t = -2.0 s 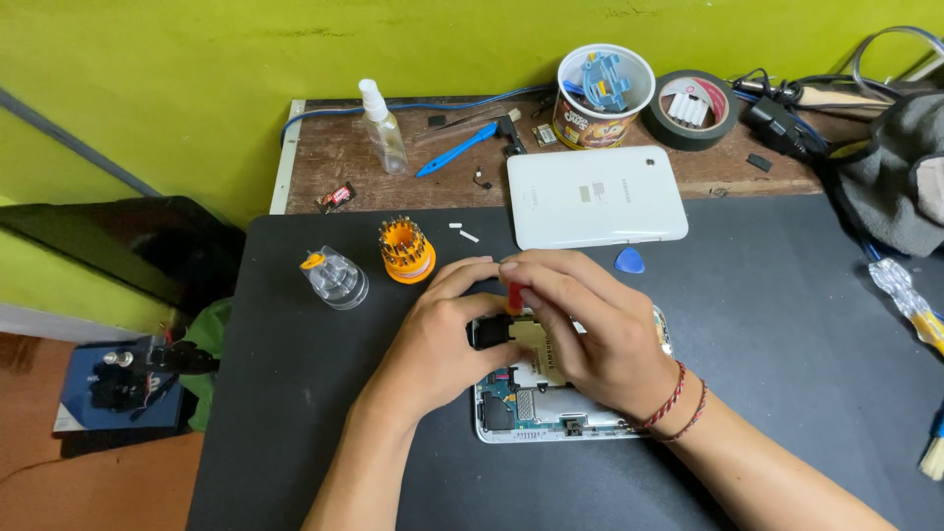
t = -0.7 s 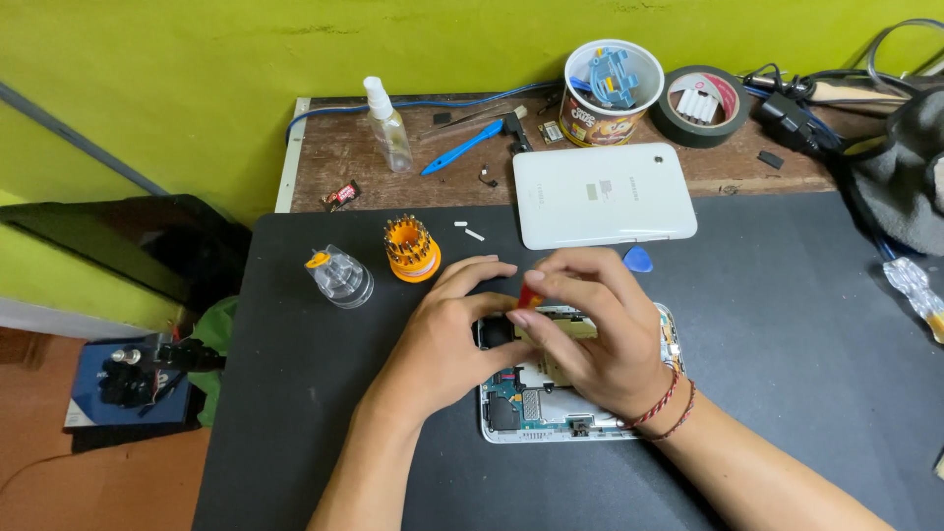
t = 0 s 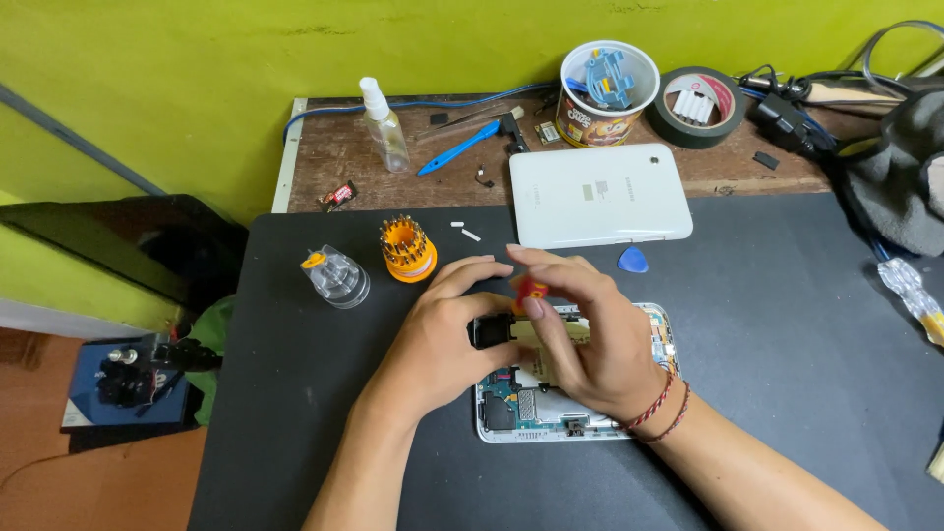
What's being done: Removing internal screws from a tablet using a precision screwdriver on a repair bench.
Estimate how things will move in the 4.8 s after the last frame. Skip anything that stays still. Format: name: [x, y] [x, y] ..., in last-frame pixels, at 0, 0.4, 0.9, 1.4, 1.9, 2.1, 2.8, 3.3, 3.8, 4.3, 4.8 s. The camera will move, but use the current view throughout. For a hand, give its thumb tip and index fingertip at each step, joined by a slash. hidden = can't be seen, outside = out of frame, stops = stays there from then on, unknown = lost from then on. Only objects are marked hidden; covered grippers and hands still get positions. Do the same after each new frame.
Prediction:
red and yellow precision screwdriver: [528, 292] [524, 299] [521, 301] [526, 294] [535, 287] [531, 288] [527, 277] [530, 279] [538, 274] [543, 273] [558, 258]
left hand: [528, 353]/[516, 310] [525, 350]/[515, 310] [522, 353]/[515, 311] [521, 351]/[514, 312] [529, 351]/[515, 312] [529, 350]/[515, 311] [529, 350]/[518, 298] [531, 352]/[514, 266] [529, 353]/[516, 274] [517, 329]/[520, 313] [510, 296]/[518, 291]
right hand: [530, 297]/[528, 276] [531, 294]/[517, 279] [517, 312]/[524, 283] [525, 301]/[518, 284] [531, 295]/[540, 273] [533, 293]/[542, 269] [539, 280]/[529, 242] [528, 284]/[534, 246] [549, 275]/[548, 233] [551, 274]/[557, 232] [571, 261]/[585, 219]

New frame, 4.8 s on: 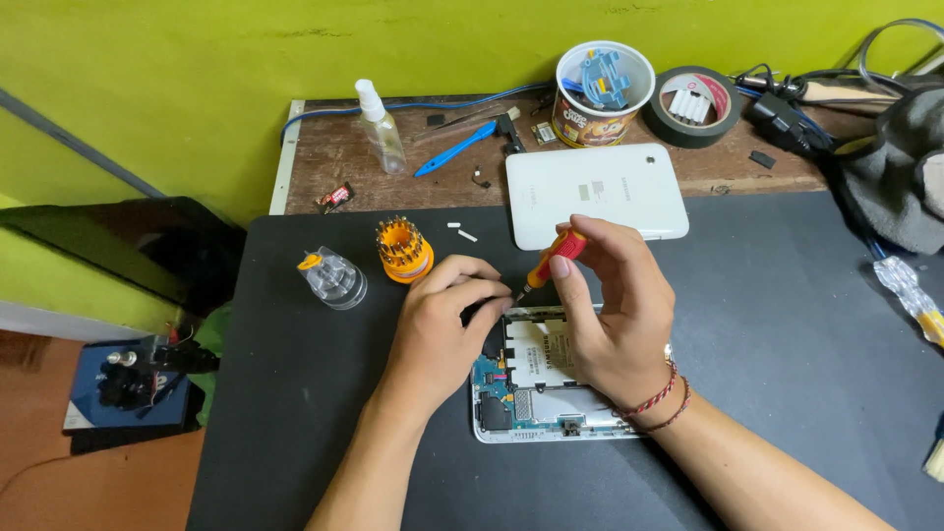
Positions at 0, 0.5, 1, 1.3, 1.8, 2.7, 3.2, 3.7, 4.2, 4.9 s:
red and yellow precision screwdriver: [552, 258] [551, 257] [632, 209] [678, 260] [633, 279] [625, 284] [626, 284] [619, 285] [617, 294] [610, 293]
left hand: [505, 297]/[513, 291] [488, 277]/[500, 263] [474, 265]/[486, 252] [557, 329]/[549, 310] [562, 333]/[565, 312] stops
right hand: [564, 261]/[578, 220] [562, 261]/[571, 220] [651, 204]/[682, 159] [694, 259]/[720, 219] [648, 282]/[668, 248] [637, 287]/[653, 253] [639, 289]/[655, 255] [637, 288]/[647, 255] [614, 301]/[644, 278] [621, 295]/[630, 273]

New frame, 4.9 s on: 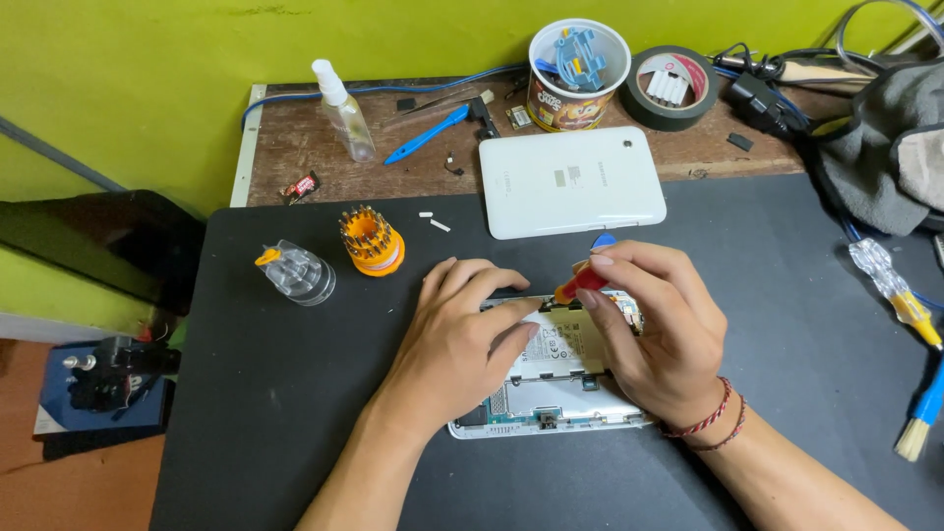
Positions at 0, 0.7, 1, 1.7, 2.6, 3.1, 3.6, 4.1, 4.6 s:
red and yellow precision screwdriver: [580, 283] [581, 286] [578, 286] [584, 284] [584, 279] [623, 253] [618, 256] [596, 264] [596, 263]
left hand: [533, 326]/[539, 305] [535, 326]/[537, 305] [533, 326]/[537, 308] [533, 324]/[534, 314] [537, 322]/[543, 305] [545, 301]/[547, 305] [538, 295]/[537, 307] [531, 292]/[538, 298] [530, 298]/[537, 309]
right hand: [591, 285]/[599, 262] [578, 290]/[604, 264] [585, 290]/[590, 263] [596, 298]/[617, 271] [599, 294]/[610, 265] [646, 261]/[676, 233] [636, 259]/[662, 230] [604, 269]/[623, 239] [606, 267]/[624, 236]

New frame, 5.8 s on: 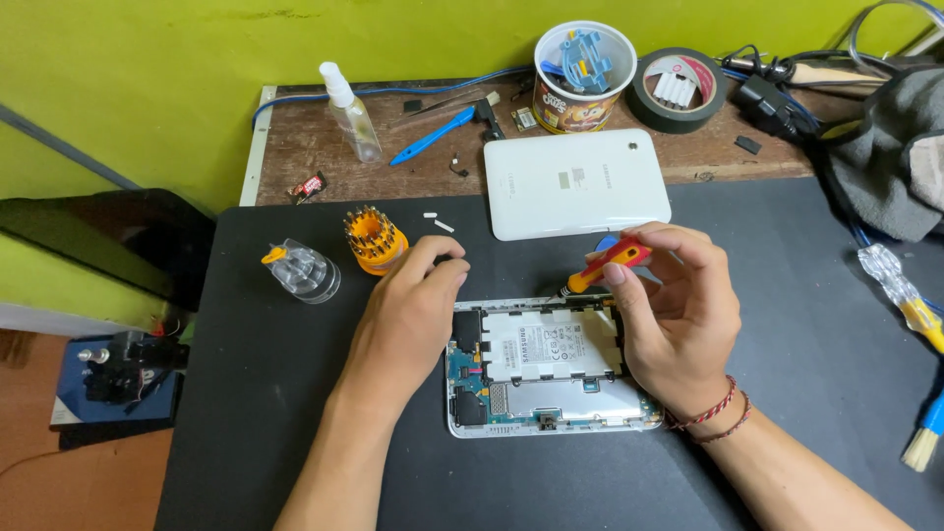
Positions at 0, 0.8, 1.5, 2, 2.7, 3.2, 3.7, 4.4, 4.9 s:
red and yellow precision screwdriver: [606, 264] [641, 262] [667, 256] [648, 261] [649, 260] [645, 267] [622, 286] [602, 262] [607, 257]
left hand: [457, 277]/[456, 272] [462, 274]/[462, 274] [505, 276]/[501, 273] [558, 333]/[548, 309] [562, 334]/[552, 315] [563, 328]/[558, 301] [552, 322]/[550, 313] [420, 297]/[446, 251] [429, 256]/[444, 241]
right hand: [618, 270]/[643, 243] [655, 264]/[681, 238] [676, 253]/[709, 218] [652, 259]/[679, 225] [655, 259]/[681, 227] [650, 269]/[685, 235] [634, 286]/[669, 257] [617, 277]/[653, 257] [620, 269]/[628, 256]

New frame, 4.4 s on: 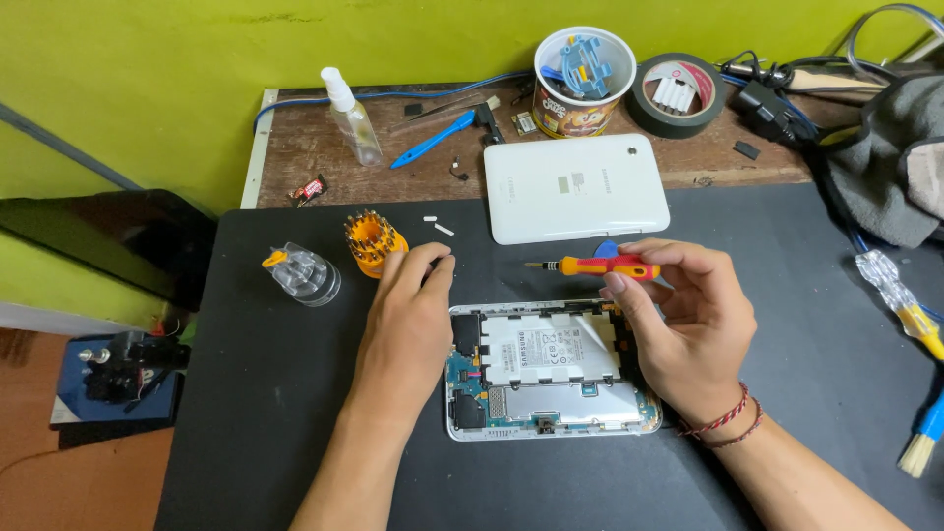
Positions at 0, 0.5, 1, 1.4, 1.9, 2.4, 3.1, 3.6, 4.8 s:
red and yellow precision screwdriver: [600, 267] [606, 262] [594, 279] [585, 281] stops
grey microfiber cloth: [888, 162] [888, 162] [888, 162] [888, 162] [888, 162] [888, 162] [888, 162] [888, 162] [811, 189]
left hand: [419, 301]/[445, 256] [428, 261]/[443, 247] [476, 265]/[477, 255] [506, 280]/[485, 267] [453, 273]/[456, 283] [926, 329]/[865, 369] outside outside [890, 219]/[830, 164]
right hand: [616, 283]/[651, 264] [619, 275]/[626, 262] [617, 277]/[613, 262] [613, 263]/[633, 263] [653, 288]/[666, 305] [927, 444]/[896, 384] outside outside outside

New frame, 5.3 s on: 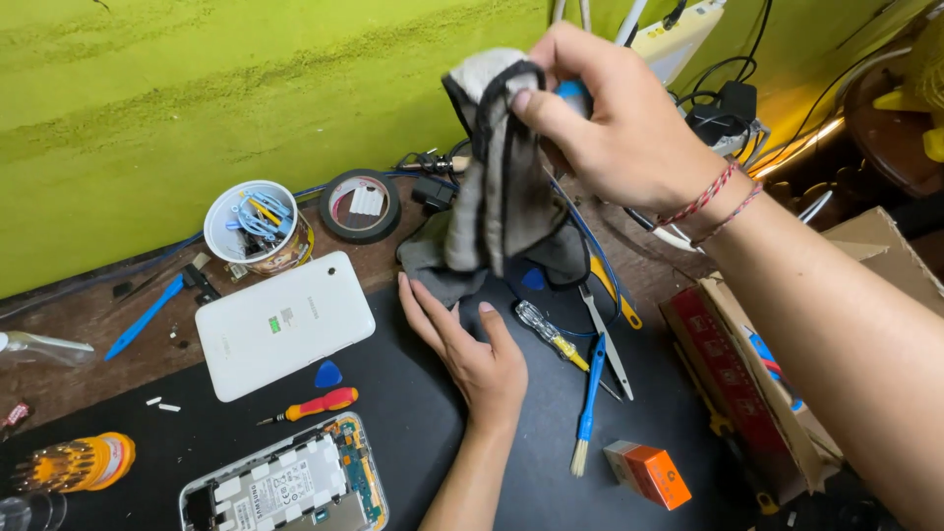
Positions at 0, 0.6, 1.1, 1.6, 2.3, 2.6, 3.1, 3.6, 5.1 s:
grey microfiber cloth: [499, 184] [478, 236] [487, 243] stops
small container with blue cap: [572, 97] hidden hidden hidden [350, 436] [372, 451] [391, 523] [388, 468] hidden
left hand: [480, 303]/[417, 279] [529, 309]/[477, 274] [422, 446]/[429, 442] [382, 528]/outside [365, 460]/[358, 439] [389, 476]/[389, 465] [404, 522]/[385, 530] [429, 485]/[416, 486] [504, 342]/[501, 333]
right hand: [528, 101]/[527, 96] [512, 245]/[519, 257] [343, 431]/[412, 411] outside [302, 457]/[375, 454] [317, 466]/[392, 477] outside [348, 513]/[396, 473] [595, 217]/[589, 213]

